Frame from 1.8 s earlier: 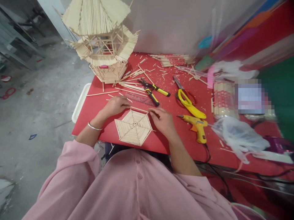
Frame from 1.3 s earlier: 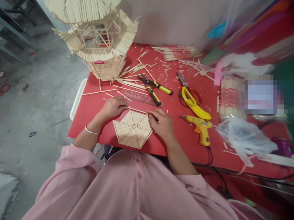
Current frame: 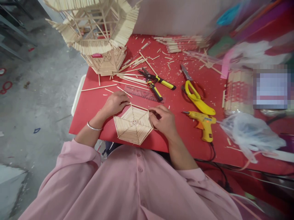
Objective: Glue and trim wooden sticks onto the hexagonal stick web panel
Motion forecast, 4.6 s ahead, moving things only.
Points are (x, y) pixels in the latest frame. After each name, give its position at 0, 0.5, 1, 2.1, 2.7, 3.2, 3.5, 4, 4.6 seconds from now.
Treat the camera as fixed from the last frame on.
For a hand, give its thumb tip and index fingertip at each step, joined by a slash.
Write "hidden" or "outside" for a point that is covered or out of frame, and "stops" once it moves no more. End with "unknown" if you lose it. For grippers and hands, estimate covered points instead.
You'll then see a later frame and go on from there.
right hand: (151, 113)/(147, 110) (150, 113)/(147, 110) (150, 113)/(146, 111) (150, 113)/(147, 111) (150, 113)/(146, 111) (150, 113)/(146, 112) (150, 113)/(146, 112) (150, 113)/(146, 112) (161, 108)/(158, 103)

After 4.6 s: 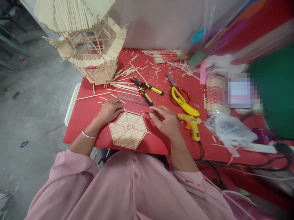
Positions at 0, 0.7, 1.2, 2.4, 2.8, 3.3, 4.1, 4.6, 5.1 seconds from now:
black and yellow snips: (145, 89) (143, 89) (141, 92) (142, 102) (128, 103) (129, 104) (131, 105) (131, 105) (136, 112)
thin wooden stick: (132, 113) (125, 94) (122, 92) (114, 88) (115, 90) (118, 93) (120, 95) (120, 95) (118, 98)
left hand: (124, 108)/(122, 110) (120, 99)/(118, 102) (118, 97)/(116, 100) (114, 93)/(112, 96) (116, 94)/(114, 96) (116, 97)/(117, 98) (120, 98)/(119, 103) (120, 97)/(119, 104) (119, 98)/(121, 99)
right hand: (152, 112)/(149, 108) (147, 98)/(150, 89) (135, 96)/(149, 88) (143, 115)/(141, 101) (129, 115)/(130, 97) (132, 117)/(130, 99) (131, 117)/(131, 101) (130, 116)/(132, 101) (143, 126)/(132, 118)

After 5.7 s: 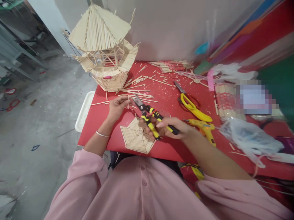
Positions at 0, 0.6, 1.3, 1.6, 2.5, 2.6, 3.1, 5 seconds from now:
black and yellow snips: (150, 115) (161, 96) stops
yellow hot glue gun: (204, 128) (204, 128) (204, 128) (204, 128) (204, 128) (204, 128) (204, 128) (179, 114)
thin wooden stick: (130, 98) (147, 115) (148, 119) (147, 119) (148, 118) (148, 118) (148, 118) (144, 107)
left hand: (132, 101)/(130, 99) (144, 115)/(146, 117) (144, 117)/(145, 120) (144, 117)/(146, 119) (145, 117)/(146, 119) (144, 117)/(146, 119) (144, 118)/(145, 119) (145, 109)/(143, 109)
right hand: (158, 126)/(148, 125) (163, 111)/(162, 103) (157, 126)/(152, 123) (157, 126)/(152, 124) (156, 125)/(151, 123) (156, 125)/(151, 123) (156, 125)/(152, 123) (173, 124)/(179, 122)

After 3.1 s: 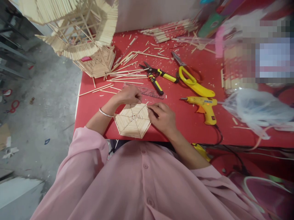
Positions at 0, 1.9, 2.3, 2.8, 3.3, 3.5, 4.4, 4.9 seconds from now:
yellow hot glue gun: (204, 105) (173, 92) (148, 93) (146, 94) (149, 94) (150, 94) (168, 98) (174, 101)
thin wooden stick: (141, 103) (135, 90) (131, 88) (132, 89) (133, 89) (133, 90) (144, 101) (144, 103)
left hand: (137, 102)/(138, 104) (136, 92)/(133, 93) (132, 90)/(129, 92) (134, 92)/(132, 93) (134, 93)/(133, 94) (135, 93)/(133, 94) (140, 100)/(139, 103) (138, 100)/(140, 103)
right hand: (149, 109)/(146, 107) (166, 105)/(174, 102) (149, 101)/(155, 94) (149, 101)/(152, 94) (151, 101)/(155, 95) (153, 102)/(157, 96) (170, 106)/(175, 101) (164, 109)/(178, 108)

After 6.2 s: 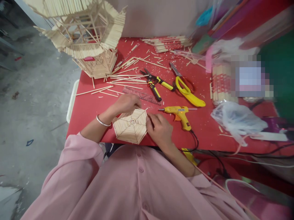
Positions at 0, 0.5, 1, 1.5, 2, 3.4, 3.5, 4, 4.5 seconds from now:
thin wooden stick: (140, 109) (136, 108) (136, 108) (137, 108) (140, 109) (128, 105) (128, 105) (125, 100) (127, 95)
left hand: (136, 105)/(139, 109) (127, 103)/(130, 105) (127, 102)/(130, 106) (129, 104)/(132, 108) (135, 106)/(136, 109) (127, 100)/(129, 103) (126, 101)/(129, 105) (122, 97)/(124, 101) (133, 96)/(130, 100)
right hand: (148, 118)/(147, 114) (148, 118)/(146, 113) (148, 118)/(145, 113) (147, 118)/(145, 113) (147, 118)/(145, 113) (147, 118)/(145, 113) (147, 118)/(145, 113) (147, 118)/(145, 113) (131, 97)/(127, 96)

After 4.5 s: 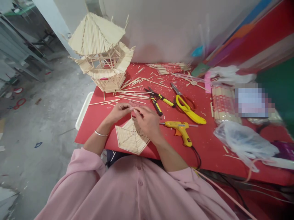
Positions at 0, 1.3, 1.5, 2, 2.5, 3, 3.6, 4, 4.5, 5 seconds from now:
thin wooden stick: (131, 108) (117, 96) (124, 97) (133, 104) (135, 112) (135, 114) (136, 116) stops
left hand: (136, 109)/(133, 111) (115, 95)/(115, 96) (123, 96)/(123, 99) (128, 105)/(131, 106) (129, 111)/(131, 113) (129, 112)/(131, 115) (128, 113)/(130, 117) stops
right hand: (135, 109)/(132, 108) (144, 93)/(143, 95) (141, 98)/(140, 100) (149, 124)/(148, 124) (150, 143)/(149, 135) (153, 138)/(151, 136) (155, 134)/(150, 130) (152, 131)/(147, 127) (151, 128)/(146, 126) (151, 129)/(146, 126)

